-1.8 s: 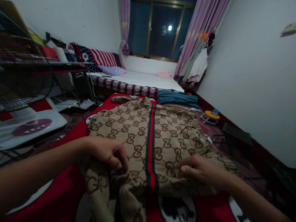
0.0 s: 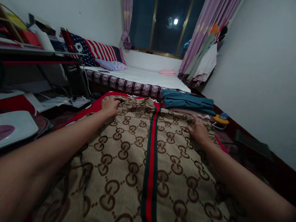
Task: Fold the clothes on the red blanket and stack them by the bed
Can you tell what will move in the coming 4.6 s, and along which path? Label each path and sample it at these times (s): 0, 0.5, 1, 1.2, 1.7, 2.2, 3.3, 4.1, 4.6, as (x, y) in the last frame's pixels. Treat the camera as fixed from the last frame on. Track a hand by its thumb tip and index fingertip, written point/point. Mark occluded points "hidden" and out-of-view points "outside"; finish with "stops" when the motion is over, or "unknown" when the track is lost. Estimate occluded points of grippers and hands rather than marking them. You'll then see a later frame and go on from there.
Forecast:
beige patterned garment with red-green stripe: (151, 148) (153, 149) (153, 146) (154, 149) (153, 154) (152, 168) (155, 142) (156, 141) (155, 137)
left hand: (120, 111)/(120, 103) (140, 115)/(137, 108) (143, 110)/(141, 101) (147, 119)/(145, 110) (130, 149)/(136, 135) outside (129, 136)/(127, 132) (107, 111)/(108, 106) (158, 145)/(161, 130)
right hand: (185, 125)/(192, 115) (175, 122)/(181, 116) (178, 116)/(180, 113) (169, 123)/(172, 117) (178, 143)/(177, 133) outside (183, 175)/(179, 167) (245, 159)/(249, 158) (184, 154)/(183, 137)

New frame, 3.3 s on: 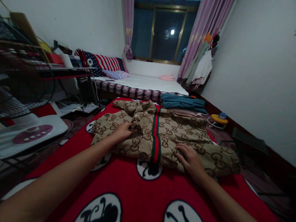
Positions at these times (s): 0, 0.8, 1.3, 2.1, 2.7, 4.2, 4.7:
beige patterned garment with red-green stripe: (155, 133) (155, 130) (155, 128) (152, 131) (152, 128) (152, 126) (154, 125)
left hand: (136, 129)/(134, 127) (122, 110)/(121, 108) (157, 133)/(159, 124) (156, 158)/(160, 140) (153, 141)/(154, 139) (158, 128)/(155, 130) (159, 124)/(160, 121)
right hand: (176, 154)/(174, 149) (219, 139)/(224, 140) (176, 139)/(175, 127) (211, 146)/(219, 140) (206, 115)/(204, 114) (202, 133)/(202, 128) (166, 145)/(165, 144)

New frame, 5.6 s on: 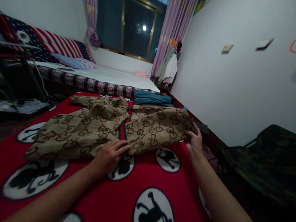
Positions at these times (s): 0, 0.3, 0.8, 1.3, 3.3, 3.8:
left hand: (121, 153)/(131, 147) (108, 156)/(110, 153) (73, 136)/(71, 135) (68, 135)/(65, 135) (112, 101)/(111, 100) (139, 93)/(143, 90)
right hand: (184, 133)/(191, 126) (190, 144)/(193, 139) (171, 130)/(177, 125) (183, 132)/(185, 129) (137, 134)/(136, 132) (158, 125)/(154, 122)

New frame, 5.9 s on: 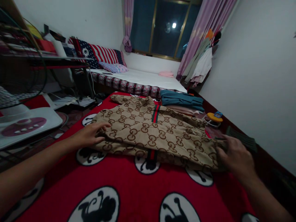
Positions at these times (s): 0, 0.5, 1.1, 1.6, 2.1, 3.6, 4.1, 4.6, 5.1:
left hand: (103, 138)/(111, 129) (102, 137)/(106, 127) (108, 144)/(112, 143) (138, 148)/(141, 134) (115, 120)/(115, 112) (153, 125)/(149, 118) (149, 122)/(148, 119) (153, 96)/(148, 91) (156, 91)/(155, 90)
right hand: (216, 146)/(219, 135) (206, 149)/(218, 141) (209, 150)/(210, 139) (181, 143)/(182, 136) (182, 144)/(182, 137) (194, 116)/(199, 114) (155, 121)/(154, 120) (156, 120)/(155, 118) (155, 120)/(154, 120)

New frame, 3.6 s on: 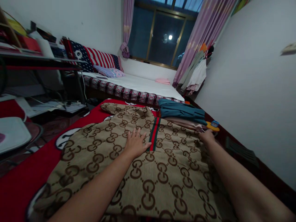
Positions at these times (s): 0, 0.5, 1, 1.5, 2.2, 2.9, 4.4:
beige patterned garment with red-green stripe: (150, 153) (148, 153) (148, 154) (148, 153) (151, 158) (149, 161) (152, 167)
left hand: (151, 143)/(146, 133) (146, 139)/(145, 134) (151, 106)/(146, 101) (155, 102)/(153, 100) (135, 136)/(145, 128) (101, 128)/(105, 123) (145, 184)/(153, 164)
right hand: (197, 131)/(202, 129) (153, 138)/(153, 136) (155, 137)/(154, 134) (154, 137)/(152, 137) (160, 133)/(161, 135) (164, 132)/(163, 133) (186, 173)/(184, 159)

